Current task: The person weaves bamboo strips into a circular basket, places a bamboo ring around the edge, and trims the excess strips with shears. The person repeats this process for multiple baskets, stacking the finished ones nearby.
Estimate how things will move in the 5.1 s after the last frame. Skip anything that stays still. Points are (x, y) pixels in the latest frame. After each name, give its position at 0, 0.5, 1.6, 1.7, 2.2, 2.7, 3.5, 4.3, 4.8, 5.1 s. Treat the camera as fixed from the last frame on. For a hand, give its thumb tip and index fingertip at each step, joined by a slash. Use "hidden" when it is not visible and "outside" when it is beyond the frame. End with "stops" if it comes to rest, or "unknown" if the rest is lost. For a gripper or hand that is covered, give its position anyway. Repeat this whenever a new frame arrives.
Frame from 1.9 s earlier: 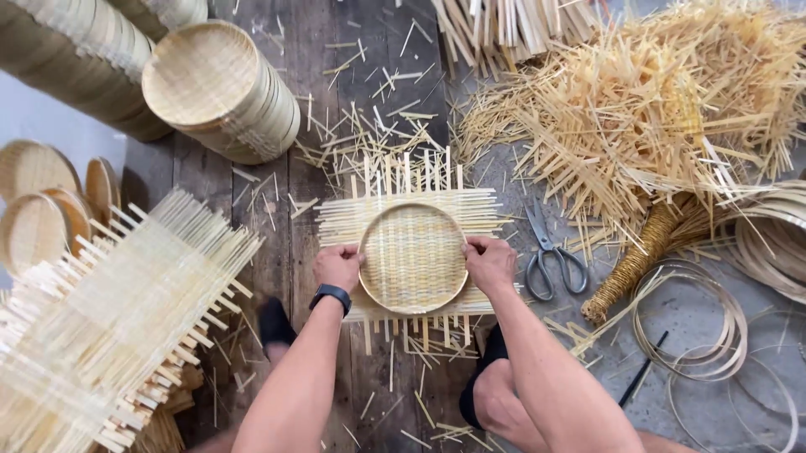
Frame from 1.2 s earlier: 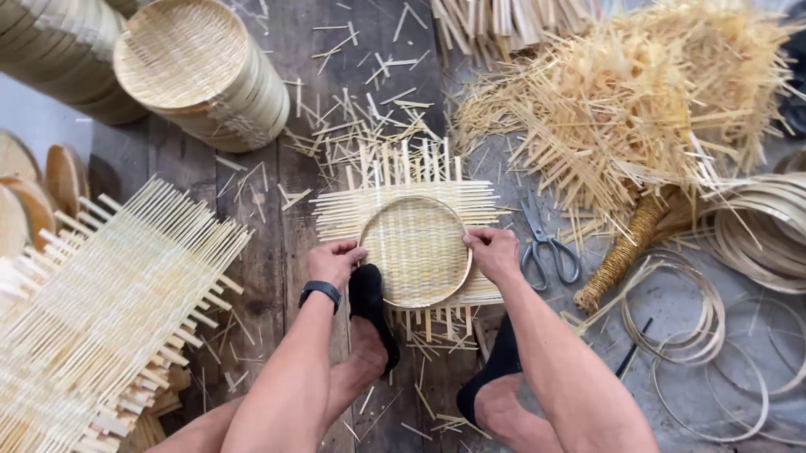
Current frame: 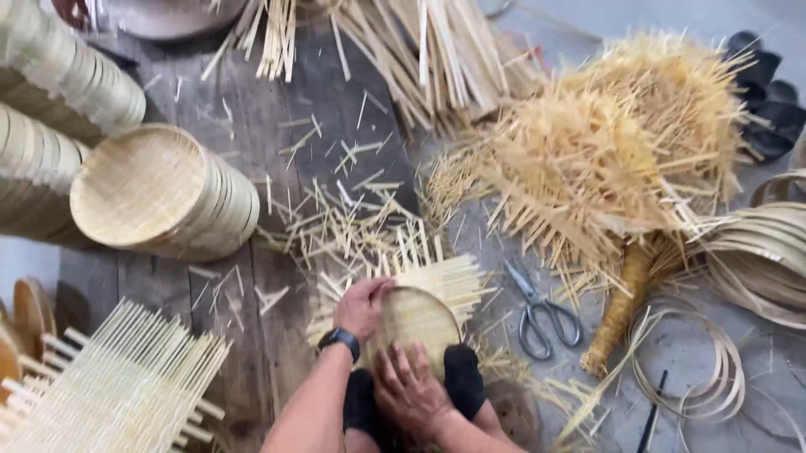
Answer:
woven bamboo mat (basket body): (413, 333) (400, 349) (398, 351) (390, 363) (406, 339) (396, 350) (395, 350) (407, 346) stops
round dark wooden mold: (510, 413) hidden (397, 341) (390, 355) (403, 324) (395, 345) (395, 343) (408, 341) stops
large metal shears: (536, 306) (536, 306) (520, 290) (516, 293) (517, 296) (480, 313) (502, 334) (475, 316) (466, 302) (461, 302)
left hand: (388, 285)/(391, 280) (385, 288)/(391, 291) (403, 420)/(411, 407) (387, 435)/(393, 418) (421, 364)/(401, 303) (434, 360)/(427, 277) (427, 354)/(370, 319) (432, 352)/(395, 308) (427, 363)/(421, 304) (415, 374)/(435, 320)
right hand: (380, 399)/(376, 372) (398, 293)/(398, 280) (529, 326)/(532, 319) (520, 326)/(531, 307) (518, 341)/(522, 326) (465, 339)/(466, 330) (511, 360)/(524, 343) (482, 330)/(497, 316) (487, 317)/(498, 306) (480, 317)/(491, 302)

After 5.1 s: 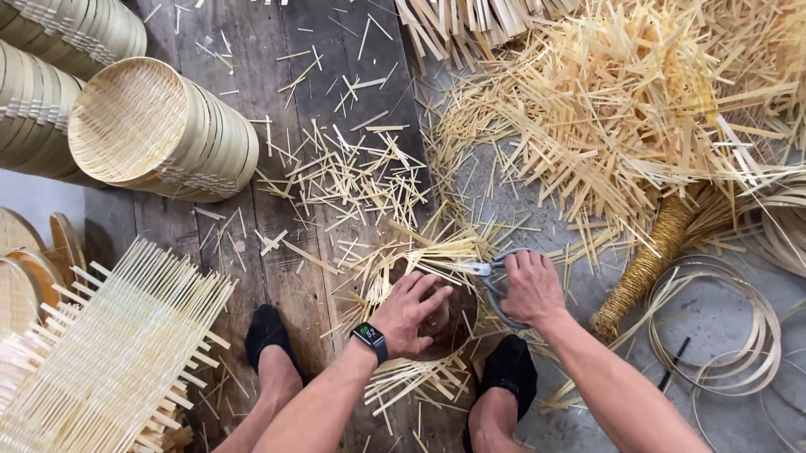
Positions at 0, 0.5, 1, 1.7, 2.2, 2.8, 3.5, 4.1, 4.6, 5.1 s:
round dark wooden mold: (427, 310) (422, 300) (416, 303) (418, 305) (421, 312) (414, 313) (407, 309) (409, 314) (415, 314) (415, 324)
left hand: (428, 341)/(451, 289) (447, 317)/(400, 268) (427, 339)/(418, 273) (453, 318)/(385, 274) (438, 341)/(407, 271) (421, 346)/(417, 276) (437, 324)/(388, 272) (441, 335)/(413, 276) (436, 345)/(430, 291) (411, 357)/(447, 317)
right hand: (506, 285)/(521, 270) (511, 282)/(519, 258) (525, 284)/(527, 271) (518, 281)/(523, 269) (517, 278)/(519, 262) (521, 285)/(518, 264) (502, 295)/(518, 284) (509, 281)/(518, 274) (503, 286)/(511, 268) (493, 290)/(504, 262)

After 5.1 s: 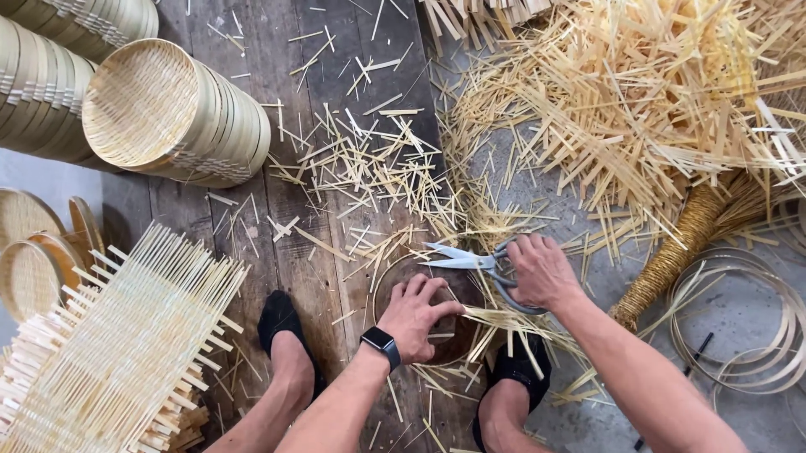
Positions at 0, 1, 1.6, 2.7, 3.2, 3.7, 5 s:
woven bamboo mat (basket body): (426, 308) (417, 283) (439, 297) (430, 304) (414, 328) (399, 317) (138, 115)
thin bamboo ring: hidden (417, 283) (439, 298) (430, 304) (416, 327) (400, 316) (134, 115)
round dark wooden mold: (426, 310) (417, 283) (439, 298) (430, 302) (417, 328) (461, 326) (492, 315)
large metal shears: (487, 262) (588, 214) (556, 254) stops
left hand: (421, 343)/(458, 304) (416, 274)/(377, 242) (443, 237)/(431, 237) (397, 325)/(404, 317) (387, 347)/(390, 342) (346, 293)/(355, 296) (175, 171)/(179, 153)
right hand: (506, 277)/(518, 248) (582, 235)/(596, 240) (483, 273)/(488, 270) (471, 331)/(467, 331) (459, 336)/(482, 282) (477, 329)/(469, 290) (523, 313)/(532, 291)

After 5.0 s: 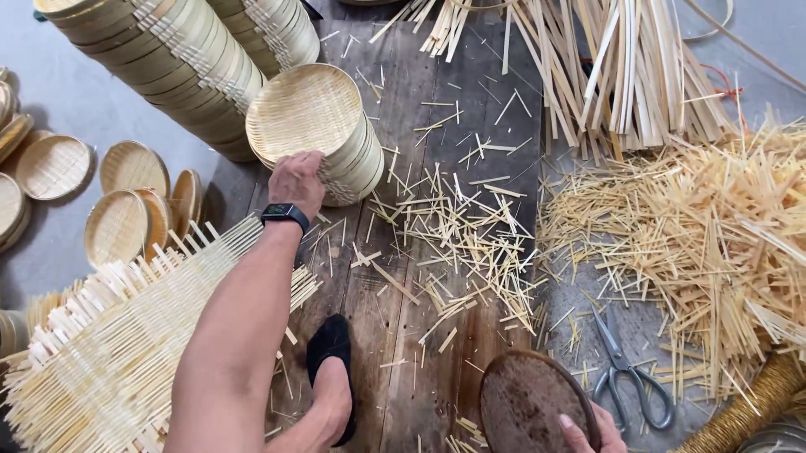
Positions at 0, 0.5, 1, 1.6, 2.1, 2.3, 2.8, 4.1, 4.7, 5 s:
woven bamboo mat (basket body): (304, 115) (295, 117) (331, 136) stops
round dark wooden mold: (536, 409) (536, 405) (511, 360) (472, 339) hidden hidden hidden hidden hidden hidden
woven bamboo mat (basket body): (157, 340) (157, 340) (168, 353) (307, 337) (489, 367) (482, 368) (487, 357) (515, 402) stops
left hand: (312, 172)/(322, 158) (305, 173)/(314, 157) (266, 383)/(284, 331) (337, 368)/(341, 357) outside/(491, 414) (444, 427)/(483, 365) (461, 427)/(497, 372) (611, 444)/(606, 401) (545, 389)/(556, 424) (521, 370)/(502, 396)
right hand: (568, 419)/(580, 399) (566, 411)/(575, 404) (549, 384)/(534, 367) (577, 381)/(558, 371) (546, 404)/(538, 384) (547, 402)/(538, 384) outside/(709, 447) outside (730, 435)/outside (714, 441)/outside

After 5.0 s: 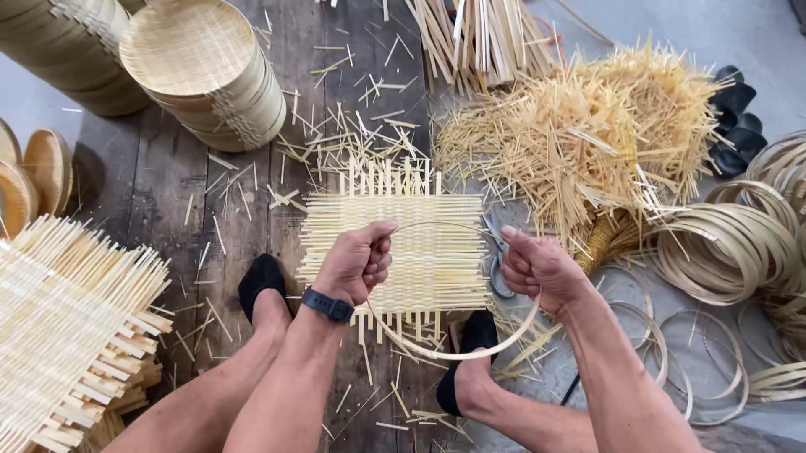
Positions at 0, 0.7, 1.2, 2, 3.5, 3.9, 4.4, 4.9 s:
woven bamboo mat (basket body): (394, 253) (394, 253) (394, 253) (394, 253) (386, 222) (389, 225) (384, 224) (382, 246)
thin bamboo ring: (453, 289) (439, 293) (411, 263) (379, 261) (393, 250) (392, 251) (383, 258) (380, 266)
left hand: (390, 226)/(379, 248) (381, 227)/(385, 252) (345, 222)/(348, 244) (326, 260)/(321, 254) (387, 205)/(389, 195) (381, 213)/(388, 207) (380, 207)/(380, 206) (376, 218)/(370, 214)
right hand: (511, 230)/(531, 266) (504, 235)/(505, 264) (489, 235)/(476, 252) (427, 248)/(431, 241) (356, 309)/(358, 263) (356, 299)/(355, 267) (392, 207)/(390, 202) (475, 199)/(465, 207)

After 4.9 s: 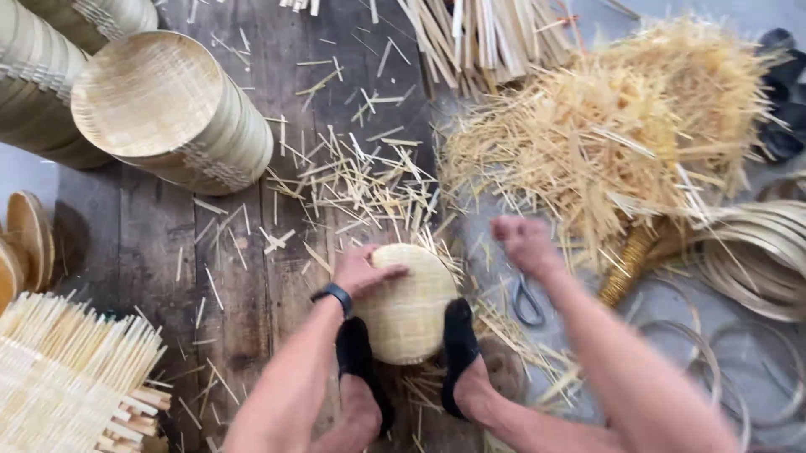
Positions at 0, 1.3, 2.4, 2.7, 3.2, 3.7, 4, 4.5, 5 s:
round dark wooden mold: (499, 371) (407, 281) (402, 306) (400, 309) (411, 309) (417, 316) (413, 317) (403, 317) (402, 310)
large metal shears: (523, 287) (515, 316) (462, 306) (517, 301) (483, 300) (477, 288) (493, 289) (472, 325) (498, 324)
woven bamboo mat (basket body): (403, 305) (421, 281) (409, 310) (409, 313) (422, 311) (426, 316) (418, 315) (413, 314) (407, 308)
left hand: (394, 253)/(387, 246) (431, 309)/(406, 257) (424, 335)/(386, 279) (416, 339)/(392, 277) (424, 333)/(414, 274) (410, 346)/(433, 292) (437, 352)/(428, 284) (418, 350)/(423, 294) (431, 318)/(391, 278)
right hand: (503, 220)/(492, 228) (485, 337)/(493, 334) (462, 302)/(461, 322) (496, 317)/(513, 333) (497, 313)/(503, 304) (486, 304)/(500, 290) (502, 304)/(512, 296) (460, 328)/(474, 344) (494, 346)/(514, 325)

